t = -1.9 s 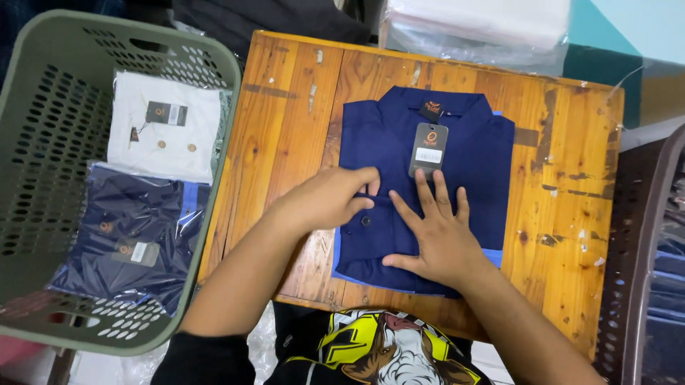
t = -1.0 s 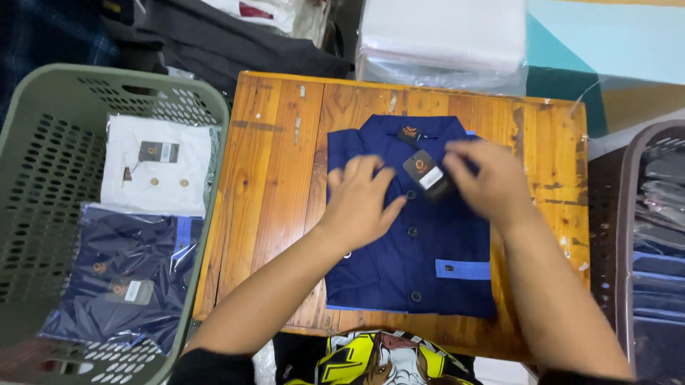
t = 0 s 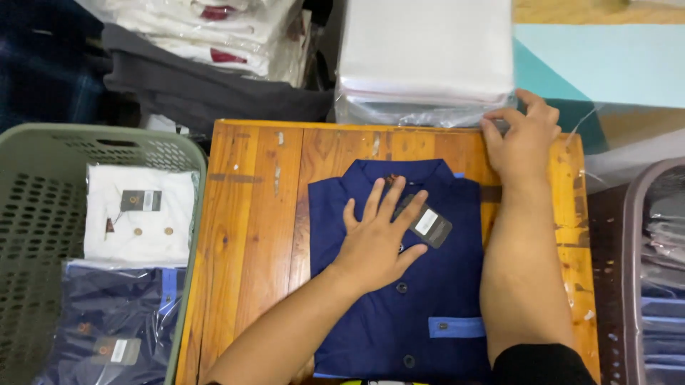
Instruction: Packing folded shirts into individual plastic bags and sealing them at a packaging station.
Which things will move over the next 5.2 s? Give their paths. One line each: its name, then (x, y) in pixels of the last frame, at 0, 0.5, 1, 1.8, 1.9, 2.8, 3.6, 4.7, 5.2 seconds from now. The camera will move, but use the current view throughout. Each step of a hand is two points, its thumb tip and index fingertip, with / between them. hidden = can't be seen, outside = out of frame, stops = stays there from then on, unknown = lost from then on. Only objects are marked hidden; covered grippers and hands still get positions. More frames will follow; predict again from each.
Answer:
clear plastic bag: hidden hidden hidden (424, 28) (424, 30) (426, 66) (442, 230) (394, 262) (397, 267)
left hand: (424, 248)/(424, 194) (421, 145)/(413, 119) (402, 148)/(399, 96) (407, 153)/(412, 119) (409, 152)/(411, 118) (414, 152)/(411, 112) (395, 150)/(407, 113) (330, 199)/(331, 184) (332, 195)/(337, 190)
right hand: (485, 121)/(488, 119) (521, 96)/(521, 99) (430, 110)/(428, 80) (430, 96)/(435, 99) (432, 97)/(435, 101) (423, 164)/(425, 163) (390, 353)/(397, 354) (437, 260)/(463, 233) (478, 178)/(489, 173)

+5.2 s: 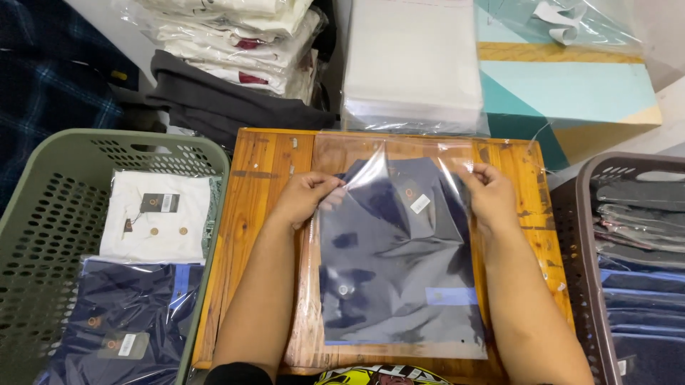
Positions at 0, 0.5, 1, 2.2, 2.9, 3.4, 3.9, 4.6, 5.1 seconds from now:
navy folded shirt with hang tag: (398, 252) (398, 252) (398, 252) (398, 252) (399, 255) (399, 253) (400, 252) (427, 264) (433, 278)
clear plastic bag: (394, 246) (399, 238) (401, 227) (390, 145) (386, 144) (389, 140) (390, 147) (369, 164) (371, 151)
left hand: (338, 183)/(342, 181) (338, 181)/(339, 176) (337, 167)/(334, 157) (337, 227)/(336, 220) (321, 214)/(322, 212) (341, 207)/(340, 204) (333, 217)/(332, 212) (344, 233)/(340, 228) (364, 216)/(361, 212)
right hand: (457, 167)/(466, 165) (474, 163)/(477, 160) (476, 159)/(479, 150) (452, 209)/(460, 205) (437, 204)/(467, 189) (439, 210)/(459, 202) (434, 200)/(450, 196) (420, 204)/(443, 174) (349, 268)/(384, 244)

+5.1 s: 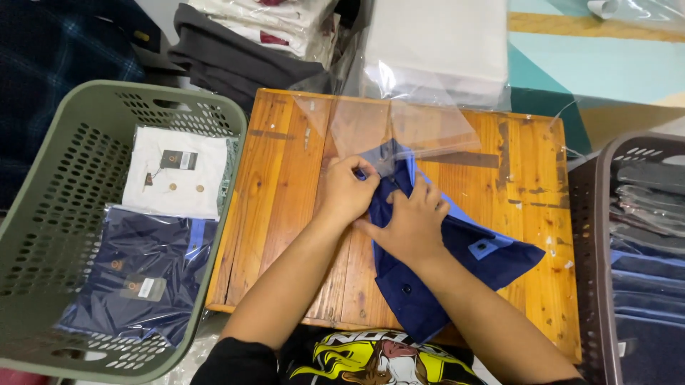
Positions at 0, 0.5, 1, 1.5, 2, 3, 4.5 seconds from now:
navy folded shirt with hang tag: (439, 244) (438, 254) (461, 261) (459, 257) (454, 257) (429, 251) (391, 234)
clear plastic bag: (387, 112) (386, 96) (384, 120) (370, 122) (364, 119) (355, 116) (376, 124)
left hand: (376, 178)/(373, 173) (349, 151)/(346, 151) (342, 179)/(365, 161) (358, 170)/(357, 170) (356, 176)/(364, 172) (357, 170)/(364, 153) (371, 209)/(376, 204)
right hand: (357, 227)/(393, 207) (391, 231)/(401, 227) (432, 231)/(445, 234) (437, 225)/(448, 227) (428, 220)/(437, 218) (408, 207)/(416, 202) (394, 200)/(403, 166)

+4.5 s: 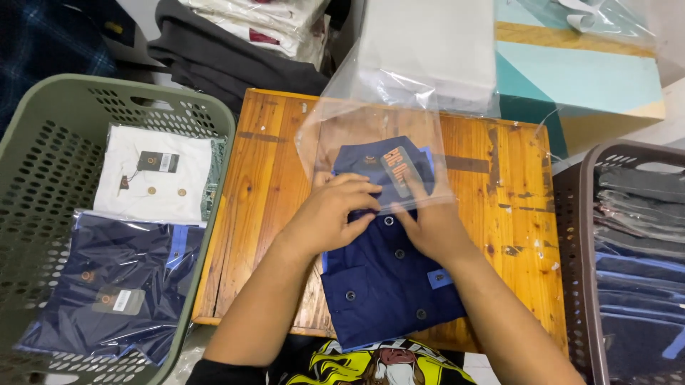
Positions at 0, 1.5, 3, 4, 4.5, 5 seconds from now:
navy folded shirt with hang tag: (393, 241) (384, 240) (418, 248) stops
clear plastic bag: (377, 128) (378, 128) (431, 152) (441, 151) stops
left hand: (372, 215)/(377, 210) (340, 177)/(325, 170) (371, 203)/(370, 192) (359, 178)/(358, 161) (357, 170)/(343, 174) (352, 173)/(350, 172)
right hand: (394, 205)/(402, 171) (406, 225)/(409, 226) (464, 210)/(465, 189) (465, 205)/(473, 189) (466, 194)/(472, 177) (470, 193)/(471, 179)

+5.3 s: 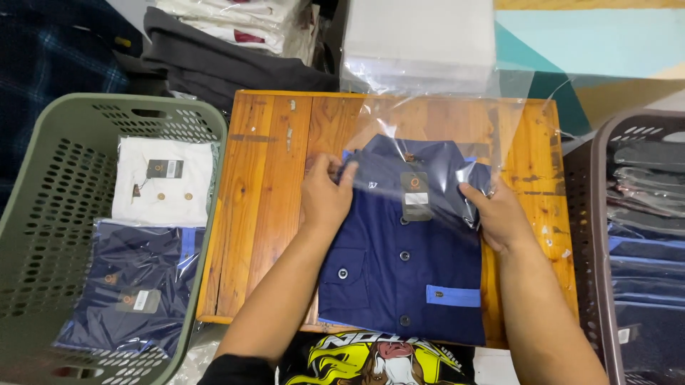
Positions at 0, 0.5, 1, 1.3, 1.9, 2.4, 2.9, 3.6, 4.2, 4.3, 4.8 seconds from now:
navy folded shirt with hang tag: (406, 240) (407, 240) (403, 241) (403, 241) (402, 244) (403, 253) (402, 246) (401, 241) (404, 250) (406, 251) (402, 219)
clear plastic bag: (430, 139) (431, 147) (423, 142) (420, 141) (412, 152) (401, 174) (408, 164) (408, 152) (411, 167) (413, 167) (414, 149)
left hand: (354, 165)/(339, 168) (349, 161)/(343, 157) (358, 182)/(337, 158) (365, 195)/(357, 165) (353, 209)/(347, 175) (334, 213)/(346, 202) (349, 205)/(350, 195) (331, 170)/(338, 172) (347, 224)/(352, 201) (348, 229)/(350, 201) (354, 196)/(346, 168)
right hand: (460, 183)/(466, 167) (460, 183)/(465, 168) (460, 178)/(463, 161) (464, 180)/(467, 153) (456, 195)/(460, 166) (457, 209)/(455, 183) (460, 218)/(464, 181) (455, 185)/(448, 182) (464, 226)/(457, 212) (460, 228)/(460, 208) (459, 201)/(472, 174)

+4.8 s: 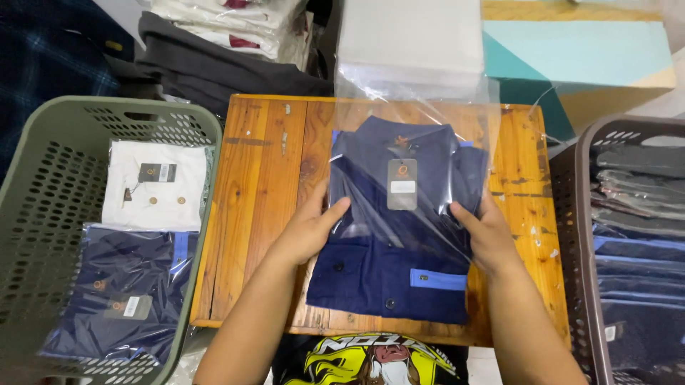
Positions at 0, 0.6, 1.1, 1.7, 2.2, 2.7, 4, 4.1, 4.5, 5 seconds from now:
navy folded shirt with hang tag: (398, 220) (394, 233) (388, 238) (389, 241) (391, 248) (390, 244) (394, 215) (398, 206) (395, 190) (393, 195)
clear plastic bag: (409, 152) (400, 162) (392, 163) (394, 165) (396, 177) (390, 183) (400, 161) (404, 153) (398, 145) (396, 162)
left hand: (352, 197)/(343, 170) (327, 190)/(327, 197) (356, 209)/(335, 175) (351, 192)/(347, 180) (344, 231)/(353, 206) (336, 224)/(329, 204) (338, 232)/(340, 208) (346, 225)/(350, 200) (337, 197)/(321, 176) (339, 255)/(322, 230)
right hand: (453, 202)/(465, 177) (459, 205)/(486, 188) (446, 188)/(446, 187) (443, 195)/(442, 176) (451, 222)/(456, 184) (453, 220)/(469, 196) (443, 215)/(449, 215) (444, 216)/(455, 213) (448, 188)/(459, 181) (434, 260)/(455, 230)

